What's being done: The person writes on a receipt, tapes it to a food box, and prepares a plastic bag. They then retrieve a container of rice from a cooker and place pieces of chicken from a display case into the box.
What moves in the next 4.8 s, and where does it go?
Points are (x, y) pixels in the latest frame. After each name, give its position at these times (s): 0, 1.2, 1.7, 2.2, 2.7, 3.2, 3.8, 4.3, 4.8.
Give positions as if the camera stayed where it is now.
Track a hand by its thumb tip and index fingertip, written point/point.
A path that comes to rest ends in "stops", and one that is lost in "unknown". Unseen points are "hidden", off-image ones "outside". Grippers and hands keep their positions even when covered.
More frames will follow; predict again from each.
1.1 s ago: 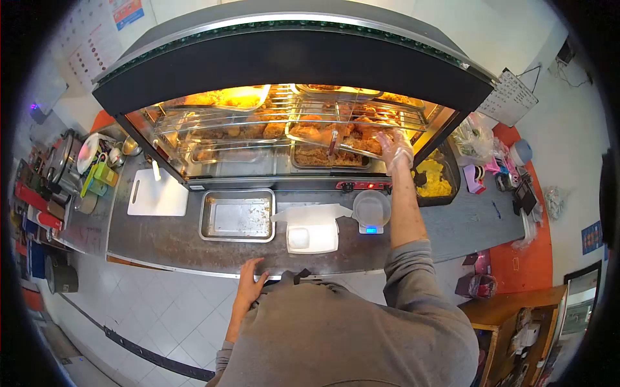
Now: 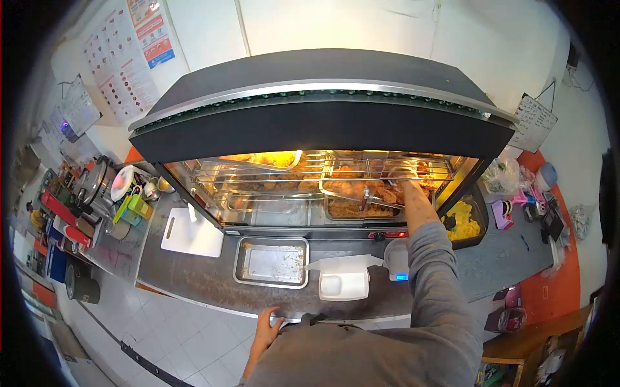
left hand: (284, 320)/(278, 309) (290, 317)/(287, 306) (292, 314)/(288, 303) (288, 313)/(286, 303) (289, 310)/(287, 300) (288, 309)/(286, 299) (291, 309)/(289, 299) (297, 312)/(293, 302) (301, 315)/(296, 306)
right hand: (383, 164)/(388, 157) (422, 200)/(427, 186) (403, 199)/(414, 190) (410, 191)/(421, 184) (419, 182)/(417, 180) (429, 181)/(427, 182) (423, 189)/(429, 187) (397, 188)/(400, 192) (355, 182)/(361, 173)

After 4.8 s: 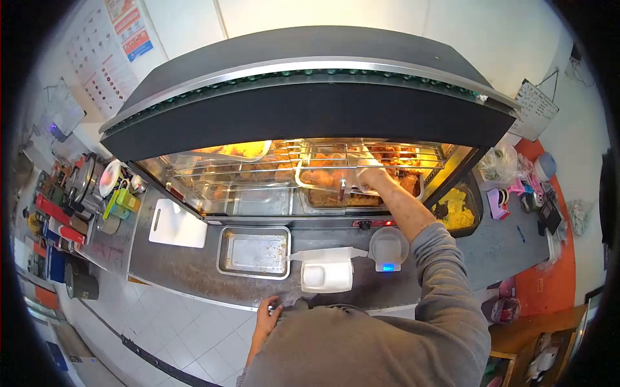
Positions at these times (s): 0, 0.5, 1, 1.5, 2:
piece of fried chicken: hidden (360, 169) (392, 194) hidden hidden
left hand: (282, 308)/(277, 298) (274, 302)/(270, 292) (272, 303)/(270, 294) (269, 305)/(268, 294) (274, 303)/(272, 293)
right hand: (331, 171)/(340, 160) (339, 175)/(349, 161) (397, 196)/(400, 194) (347, 181)/(353, 164) (415, 196)/(418, 193)

